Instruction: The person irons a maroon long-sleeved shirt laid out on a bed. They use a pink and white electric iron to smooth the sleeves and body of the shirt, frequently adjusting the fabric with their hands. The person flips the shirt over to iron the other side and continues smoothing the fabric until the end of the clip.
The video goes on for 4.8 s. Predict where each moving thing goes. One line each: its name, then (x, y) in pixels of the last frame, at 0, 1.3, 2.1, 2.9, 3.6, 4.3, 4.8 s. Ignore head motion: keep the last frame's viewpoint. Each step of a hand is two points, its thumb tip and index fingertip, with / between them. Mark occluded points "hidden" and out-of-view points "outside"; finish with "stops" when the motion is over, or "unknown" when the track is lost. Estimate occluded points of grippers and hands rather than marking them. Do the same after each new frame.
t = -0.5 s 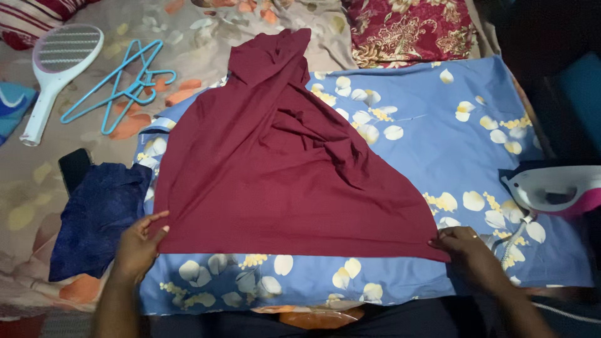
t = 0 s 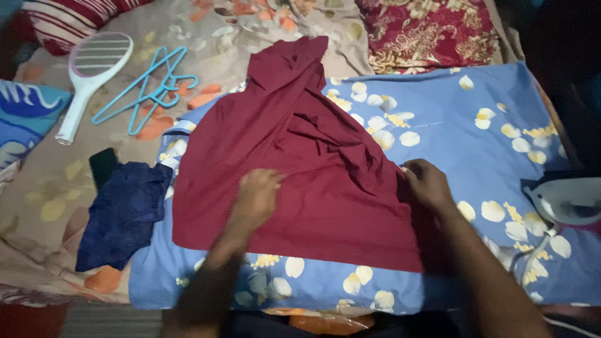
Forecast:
maroon long-sleeved shirt: (296, 174) (305, 157) (301, 156) (305, 169) (309, 172) (307, 174) (304, 175)
left hand: (272, 184)/(277, 176) (294, 154)/(281, 129) (201, 213)/(177, 212) (198, 233)/(177, 229) (317, 191)/(304, 164) (325, 208)/(315, 179) (275, 211)/(256, 184)
right hand: (404, 170)/(407, 167) (414, 147)/(430, 140) (447, 225)/(460, 219) (448, 239)/(467, 225) (367, 192)/(370, 166) (359, 217)/(365, 185) (417, 215)/(429, 185)

